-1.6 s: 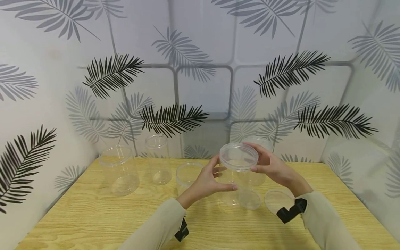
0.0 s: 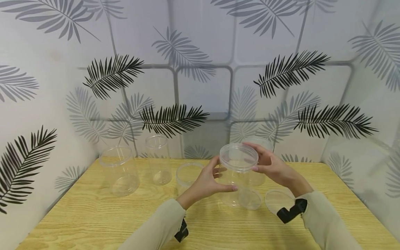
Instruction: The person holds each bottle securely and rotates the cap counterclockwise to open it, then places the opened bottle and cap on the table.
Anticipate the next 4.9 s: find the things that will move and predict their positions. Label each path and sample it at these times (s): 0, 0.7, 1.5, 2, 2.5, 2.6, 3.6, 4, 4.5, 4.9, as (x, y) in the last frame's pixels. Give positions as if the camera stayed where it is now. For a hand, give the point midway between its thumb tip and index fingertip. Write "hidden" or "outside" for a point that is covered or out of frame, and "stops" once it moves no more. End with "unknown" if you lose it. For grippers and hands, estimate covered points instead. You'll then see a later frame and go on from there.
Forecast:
clear plastic jar: (234, 181) (233, 179) (235, 182) (234, 179) (233, 179) (234, 180) (232, 178) (229, 180) (225, 180) (219, 175)
clear round plastic lid: (239, 157) (238, 155) (239, 157) (238, 155) (238, 155) (238, 155) (252, 142) (249, 139) (249, 135) (250, 139)
left hand: (230, 167) (229, 165) (231, 167) (229, 165) (229, 165) (230, 166) (227, 167) (224, 169) (222, 170) (216, 166)
right hand: (244, 152) (243, 154) (244, 153) (244, 152) (242, 153) (243, 152) (252, 140) (252, 135) stops

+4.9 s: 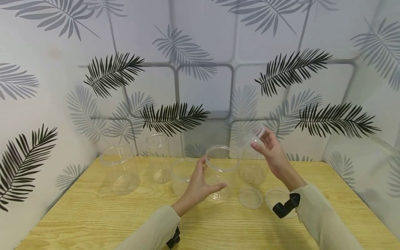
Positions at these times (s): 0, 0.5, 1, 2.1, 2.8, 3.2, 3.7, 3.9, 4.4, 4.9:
clear plastic jar: (220, 174) (218, 169) (217, 165) stops
clear round plastic lid: (251, 138) (249, 148) (245, 165) (232, 198) (229, 208) stops
left hand: (217, 165) (214, 160) (213, 157) (213, 156) (213, 156) (213, 156) (212, 153) (212, 150) unknown
right hand: (252, 134) (250, 142) (244, 156) (229, 189) (223, 200) (222, 203) (225, 193) (228, 184) (241, 159) (256, 140)

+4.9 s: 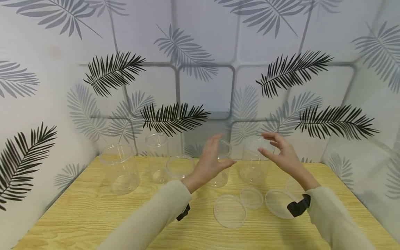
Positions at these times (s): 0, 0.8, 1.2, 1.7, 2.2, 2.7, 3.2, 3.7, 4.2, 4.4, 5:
clear plastic jar: (255, 164) (255, 164) (255, 164) (255, 164) (255, 164) (255, 164) (256, 163) (257, 165) (252, 171) (249, 173) (236, 178)
clear round plastic lid: (258, 145) (258, 145) (258, 145) (258, 146) (258, 146) (259, 145) (261, 142) (262, 143) (258, 147) (254, 149) (240, 154)
left hand: (228, 145) (245, 155) (246, 157) (247, 157) (246, 157) (247, 157) (248, 153) (250, 154) (244, 157) (241, 159) (230, 164)
right hand: (257, 141) (268, 137) (266, 142) (264, 144) (264, 145) (264, 145) (266, 141) (267, 141) (262, 145) (258, 147) (245, 152)

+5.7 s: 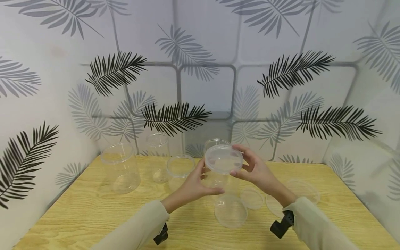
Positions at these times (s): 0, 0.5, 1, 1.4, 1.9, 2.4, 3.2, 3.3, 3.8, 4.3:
clear plastic jar: (222, 183) (216, 184) (214, 185) (212, 187) (210, 186) stops
clear round plastic lid: (224, 158) (218, 160) (215, 159) (214, 162) (210, 161) stops
left hand: (218, 168) (214, 170) (211, 168) (209, 171) (207, 170) stops
right hand: (231, 156) (224, 157) (221, 155) stops

